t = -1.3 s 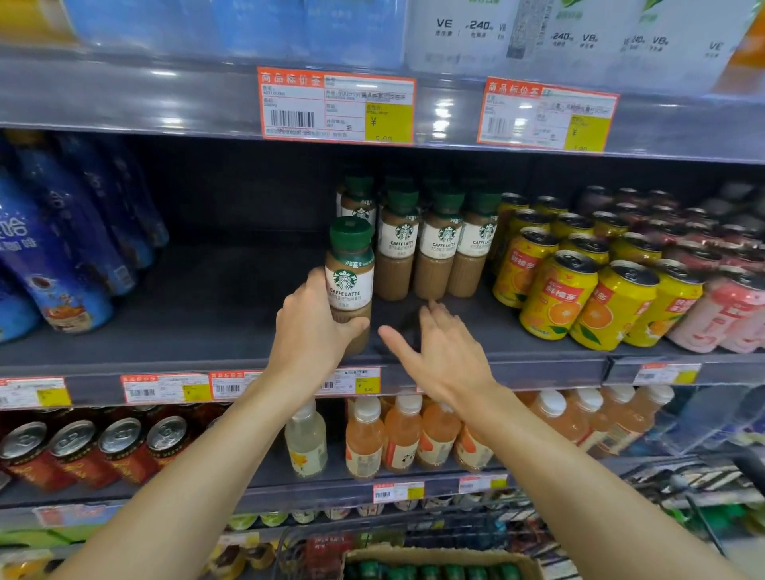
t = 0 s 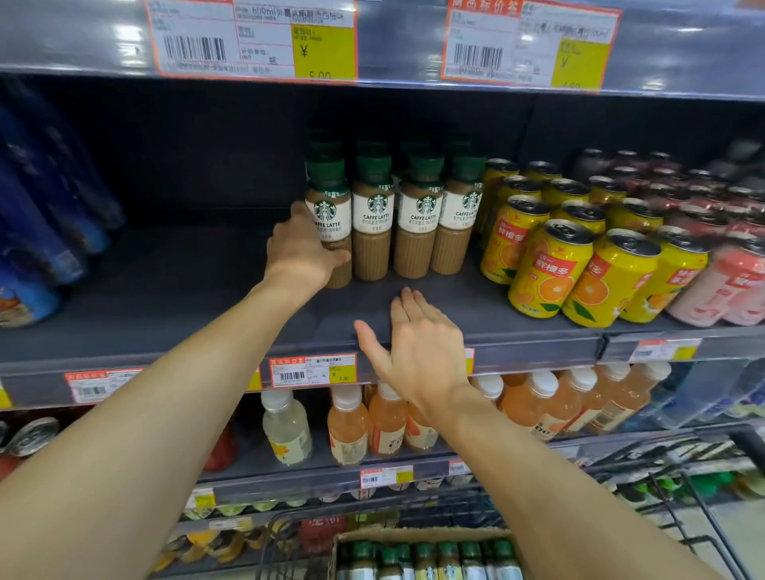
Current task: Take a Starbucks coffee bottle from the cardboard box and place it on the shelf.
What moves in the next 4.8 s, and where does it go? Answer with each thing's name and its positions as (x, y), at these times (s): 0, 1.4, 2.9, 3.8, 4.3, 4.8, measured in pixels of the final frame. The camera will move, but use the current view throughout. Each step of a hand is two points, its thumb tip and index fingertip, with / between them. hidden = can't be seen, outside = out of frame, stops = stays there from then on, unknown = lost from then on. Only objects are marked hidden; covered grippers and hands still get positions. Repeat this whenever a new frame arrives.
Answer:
Starbucks latte bottle, white label: (362, 566) (362, 566) outside (394, 480) (391, 282) (391, 259)
Starbucks latte bottle, white label: (390, 567) (390, 567) outside (450, 482) (476, 289) (453, 259)
left hand: (351, 252)/(313, 220) (408, 510)/(394, 456) outside (417, 506)/(383, 448) (420, 319)/(375, 243) (412, 282)/(381, 229)
right hand: (364, 319)/(403, 312) (420, 538)/(428, 475) outside (431, 499)/(455, 467) (449, 309)/(486, 274) (430, 277)/(464, 246)

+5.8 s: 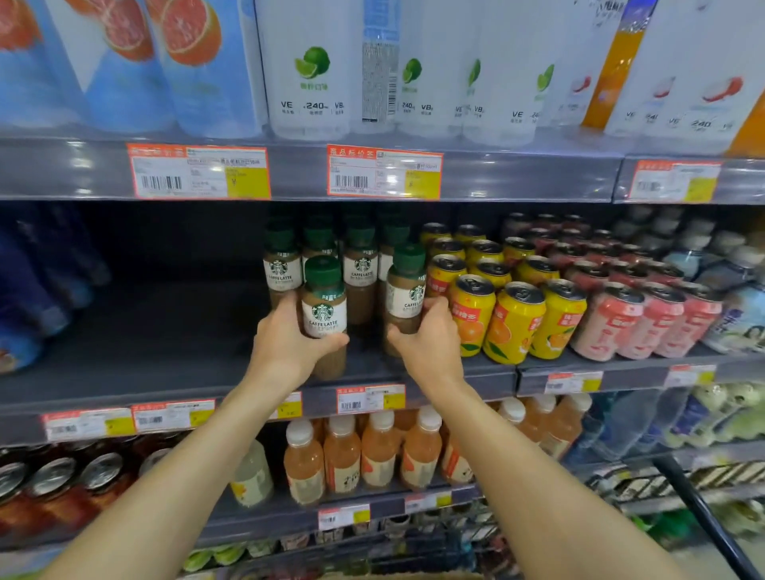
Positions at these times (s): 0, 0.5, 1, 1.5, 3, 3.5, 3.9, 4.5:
Starbucks latte bottle, white label: (324, 317) (325, 317) (325, 317) (342, 314) (363, 284) stops
Starbucks latte bottle, white label: (405, 299) (404, 286) (400, 278) stops
left hand: (347, 336)/(317, 299) (348, 339)/(317, 298) (348, 339)/(318, 299) (364, 336)/(330, 313) (379, 307)/(344, 291) (379, 306)/(344, 289) (371, 330)/(343, 312) (364, 423)/(347, 376)
right hand: (390, 327)/(418, 307) (391, 316)/(420, 298) (387, 312)/(416, 295) (376, 345)/(412, 335) (367, 369)/(412, 361) (367, 366)/(412, 356) (368, 367)/(413, 349) (382, 436)/(404, 389)

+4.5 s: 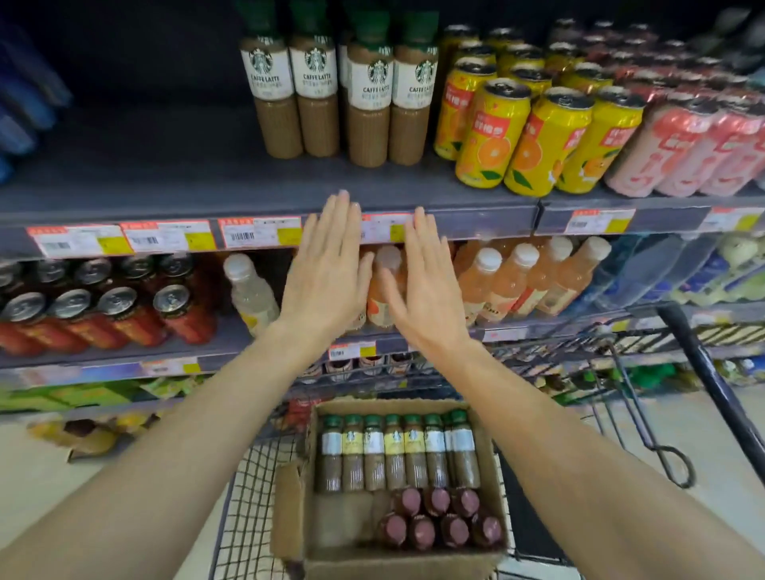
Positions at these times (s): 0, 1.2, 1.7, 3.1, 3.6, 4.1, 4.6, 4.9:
Starbucks latte bottle, white label: (436, 451) (436, 451) (441, 445) (468, 411) (57, 229) (69, 59) (198, 80) (210, 84)
Starbucks latte bottle, white label: (463, 448) (458, 441) (451, 438) (468, 386) (265, 238) (224, 95) (281, 106) (295, 113)
left hand: (367, 251)/(348, 204) (431, 445)/(426, 436) (437, 448)/(422, 426) (436, 387)/(394, 332) (241, 237)/(194, 169) (208, 103)/(172, 36) (273, 113)/(236, 62) (273, 156)/(231, 68)
right hand: (386, 266)/(411, 222) (453, 453)/(467, 435) (441, 450)/(460, 442) (416, 387)/(440, 355) (234, 239)/(292, 213) (208, 111)/(262, 74) (260, 126)/(320, 89) (293, 158)/(308, 112)

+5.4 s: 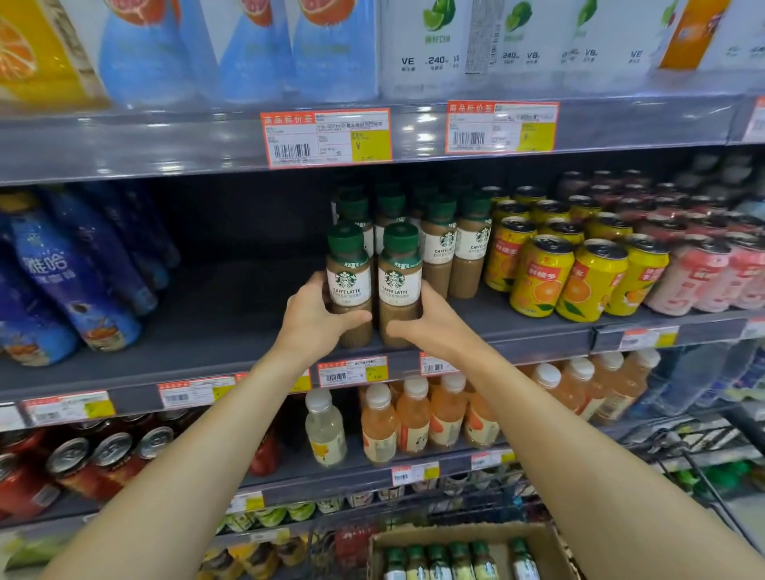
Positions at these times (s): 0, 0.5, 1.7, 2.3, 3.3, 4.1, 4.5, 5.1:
Starbucks latte bottle, white label: (349, 285) (352, 286) (356, 286) (358, 285) (358, 281) (360, 258) (358, 251) (360, 246)
Starbucks latte bottle, white label: (399, 283) (400, 282) (400, 260) (399, 248) stops
left hand: (370, 314)/(349, 279) (374, 318)/(349, 289) (374, 319)/(351, 299) (375, 319)/(350, 302) (377, 315)/(356, 303) (380, 290)/(356, 278) (375, 282)/(350, 268) (378, 292)/(335, 275)
right hand: (386, 326)/(393, 287) (380, 324)/(411, 298) (386, 296)/(413, 287) (390, 290)/(413, 278) (402, 348)/(429, 326) stops

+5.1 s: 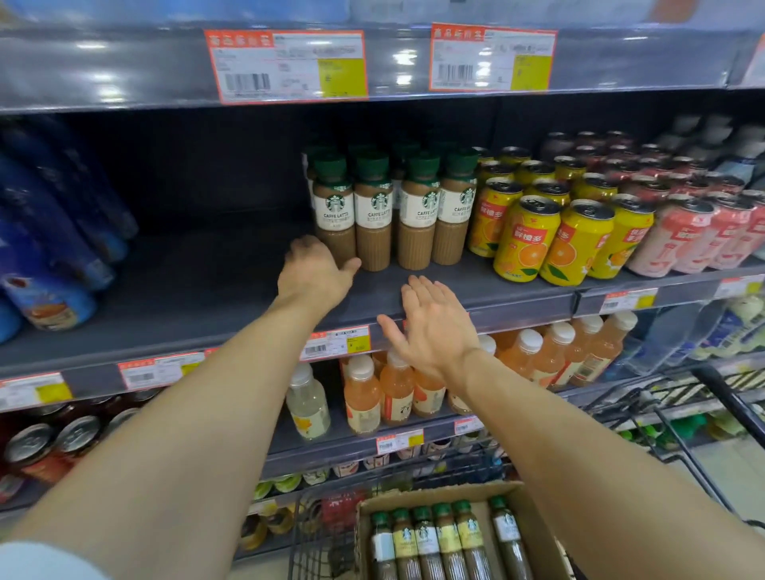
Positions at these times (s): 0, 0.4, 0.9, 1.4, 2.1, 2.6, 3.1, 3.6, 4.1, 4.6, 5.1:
Starbucks latte bottle, white label: (428, 544) (428, 544) (428, 544) (428, 544) (428, 544) (432, 553) (438, 555) (436, 516) (421, 443) (414, 301) (389, 240)
Starbucks latte bottle, white label: (509, 538) (509, 538) (509, 538) (509, 538) (509, 538) (500, 534) (499, 536) (479, 510) (485, 435) (468, 287) (436, 235)
left hand: (356, 259)/(309, 243) (368, 342)/(335, 298) (427, 476)/(397, 423) (450, 522)/(420, 489) (444, 557)/(428, 528) (440, 551)/(414, 517) (443, 560)/(420, 532) (452, 516)/(424, 492) (444, 442)/(410, 411) (444, 303)/(416, 258) (416, 244)/(389, 204)
right hand: (384, 315)/(412, 294) (379, 355)/(406, 301) (446, 494)/(466, 448) (495, 535)/(504, 513) (508, 547)/(513, 539) (493, 534)/(505, 527) (489, 542)/(501, 532) (471, 527)/(480, 501) (468, 457)/(488, 417) (444, 312)/(477, 258) (416, 254)/(441, 213)

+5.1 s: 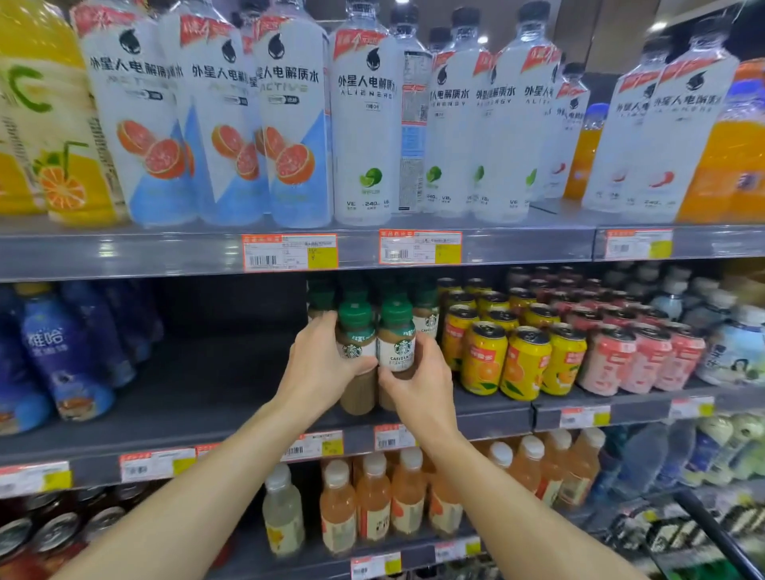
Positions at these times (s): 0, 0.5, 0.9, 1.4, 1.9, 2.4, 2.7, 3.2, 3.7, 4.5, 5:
Starbucks latte bottle, white label: (356, 356) (355, 361) (356, 362) (357, 363) (359, 363) (360, 362) (358, 362) (387, 358) (396, 353) (390, 334) (390, 333)
Starbucks latte bottle, white label: (396, 353) (391, 358) (393, 359) (435, 355) (433, 343) (427, 333) stops
left hand: (378, 360)/(359, 329) (374, 362)/(353, 328) (372, 383)/(351, 365) (372, 385)/(351, 368) (374, 385)/(352, 369) (373, 385)/(350, 367) (372, 385)/(349, 369) (401, 381)/(376, 369) (409, 374)/(384, 362) (403, 357)/(373, 340) (405, 371)/(376, 367)
right hand: (381, 367)/(402, 335) (376, 371)/(398, 342) (377, 381)/(403, 352) (419, 376)/(444, 351) (420, 368)/(439, 347) (416, 359)/(435, 342) (411, 367)/(434, 357) (405, 418)/(431, 376) (403, 419)/(438, 399) (400, 424)/(434, 385) (401, 420)/(433, 376)

